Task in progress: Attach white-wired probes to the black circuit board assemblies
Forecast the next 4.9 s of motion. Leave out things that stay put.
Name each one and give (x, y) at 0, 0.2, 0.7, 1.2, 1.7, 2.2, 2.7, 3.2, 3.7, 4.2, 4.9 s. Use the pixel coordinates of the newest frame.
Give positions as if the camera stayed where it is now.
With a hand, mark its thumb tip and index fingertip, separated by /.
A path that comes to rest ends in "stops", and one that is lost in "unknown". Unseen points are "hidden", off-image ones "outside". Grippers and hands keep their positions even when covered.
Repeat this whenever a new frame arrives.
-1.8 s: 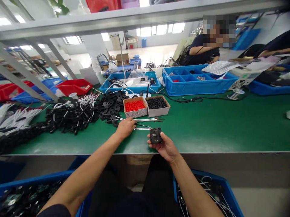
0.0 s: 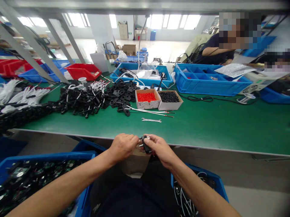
black circuit board assembly: (147, 145) (152, 141) (151, 140) (161, 128) (163, 126) (165, 120) (164, 115) (151, 110) (139, 121) (152, 122) (146, 125)
white-wired probe with black plate: (145, 112) (145, 112) (145, 112) (145, 112) (142, 111) (136, 113) (128, 115) (120, 116) (107, 126) (109, 132) (111, 131)
black tweezers: (140, 140) (147, 145) (142, 136) (141, 127) (135, 122) stops
left hand: (139, 142)/(134, 146) (140, 144)/(141, 157) (141, 139)/(136, 144) (136, 131)/(134, 133) (136, 112)/(135, 110) (130, 114)/(133, 111) (125, 117)/(127, 111) (120, 117)/(124, 111) (128, 116)/(131, 114) (131, 125)/(132, 125) (135, 127)/(137, 126)
right hand: (144, 140)/(142, 136) (153, 151)/(147, 131) (150, 136)/(146, 130) (161, 124)/(157, 122) (166, 122)/(162, 119) (170, 117)/(166, 112) (168, 113)/(163, 108) (157, 107)/(153, 103) (139, 119)/(138, 113) (156, 119)/(152, 115) (145, 125)/(145, 116)

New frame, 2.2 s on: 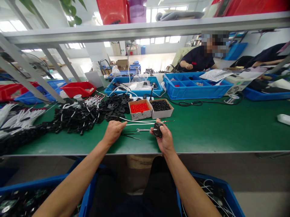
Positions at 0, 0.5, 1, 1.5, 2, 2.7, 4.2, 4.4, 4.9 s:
black circuit board assembly: (158, 129) (155, 124) (142, 121) (132, 133) (146, 133) (140, 136) stops
white-wired probe with black plate: (131, 124) (123, 127) (116, 128) (103, 140) (105, 147) (107, 146) stops
left hand: (124, 126)/(127, 123) (120, 130)/(122, 124) (115, 131)/(118, 124) (122, 129)/(125, 126) (125, 138)/(126, 137) (129, 139)/(131, 138) (131, 141)/(133, 141) stops
right hand: (161, 126)/(158, 121) (158, 122)/(154, 117) (147, 118)/(144, 114) (132, 132)/(132, 124) (149, 129)/(145, 126) (139, 137)/(139, 127) (136, 140)/(136, 133) stops

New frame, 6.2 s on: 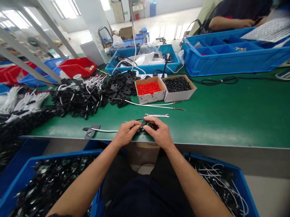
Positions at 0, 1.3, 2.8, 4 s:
black circuit board assembly: (149, 125) (145, 126) (155, 121) (148, 124)
right hand: (145, 127)/(144, 119) (143, 127)/(143, 119) (157, 115)/(154, 112) (145, 127)/(146, 117)

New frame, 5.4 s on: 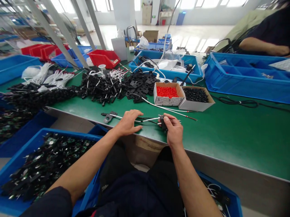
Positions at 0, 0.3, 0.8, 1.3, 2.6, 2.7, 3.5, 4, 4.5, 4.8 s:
black circuit board assembly: (163, 124) (164, 124) (164, 124) (165, 123) (166, 122) stops
white-wired probe with black plate: (129, 119) (128, 119) (129, 122) (131, 121) (135, 121) stops
left hand: (142, 127)/(143, 116) (146, 122)/(146, 121) (160, 119)/(159, 123) (160, 121)/(159, 121) (163, 120)/(161, 122) (163, 121)/(160, 124) (159, 123)/(157, 126) (157, 123)/(156, 125) stops
right hand: (165, 118)/(164, 114) (165, 119)/(164, 115) (167, 120)/(165, 115) (166, 121)/(165, 116) (167, 122)/(166, 116) (167, 121)/(166, 116) (164, 125)/(165, 117) (165, 125)/(166, 117) (163, 124)/(165, 117) (163, 124)/(165, 117)

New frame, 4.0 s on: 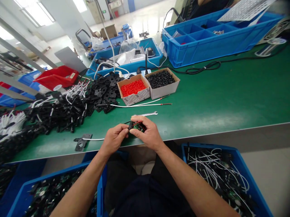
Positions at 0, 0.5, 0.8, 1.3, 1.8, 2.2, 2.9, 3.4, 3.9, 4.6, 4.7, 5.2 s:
black circuit board assembly: (136, 127) (135, 127) (135, 127) (136, 127) (135, 127) (136, 126) (136, 134) (163, 143) (172, 143) (161, 150) (159, 151) (155, 151)
white-wired probe with black plate: (102, 139) (101, 139) (100, 139) (101, 140) (100, 141) (99, 141) (119, 153) (149, 155) (150, 152) (147, 161) (147, 163) (157, 170)
small silver wrench: (147, 115) (147, 115) (147, 115) (147, 115) (147, 115) (147, 115) (147, 115) (147, 114) (149, 114) (150, 147) (150, 148) (140, 142)
left hand: (128, 129)/(129, 130) (128, 131)/(128, 130) (128, 131)/(130, 129) (128, 131)/(127, 132) (128, 131)/(128, 131) (128, 129)/(129, 131) (127, 138)/(131, 135) (144, 116)/(142, 115) (143, 124)/(149, 117) (148, 158)/(145, 157) (148, 159)/(144, 159) (131, 152)/(132, 151)
right hand: (131, 131)/(132, 120) (130, 131)/(131, 121) (130, 131)/(131, 121) (130, 131)/(131, 121) (129, 131)/(131, 121) (130, 130)/(131, 121) (135, 135)/(134, 126) (164, 140)/(159, 129) (177, 136)/(167, 125) (168, 145)/(160, 132) (166, 146)/(159, 133) (149, 152)/(145, 143)

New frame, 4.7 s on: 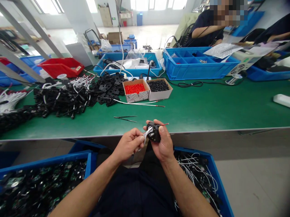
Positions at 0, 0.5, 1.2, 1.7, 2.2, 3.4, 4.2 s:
black circuit board assembly: (154, 133) (151, 132) (145, 136) (146, 139) (142, 141) (140, 137) (137, 140)
white-wired probe with black plate: (144, 141) (151, 145) (134, 136) (135, 142) (137, 150) (132, 145) (128, 147)
small silver wrench: (145, 135) (137, 131) (138, 137) (136, 141) (136, 144) (134, 139) (131, 139)
left hand: (146, 137)/(142, 139) (133, 133)/(132, 133) (134, 143)/(139, 135) (134, 140)/(134, 145) (136, 143)/(135, 151) (133, 139)/(131, 149) (130, 140)/(128, 150)
right hand: (160, 127)/(154, 122) (147, 132)/(144, 127) (146, 128)/(143, 126) (150, 131)/(143, 127) (148, 134)/(142, 128) (145, 130)/(139, 126) (141, 132)/(133, 129)

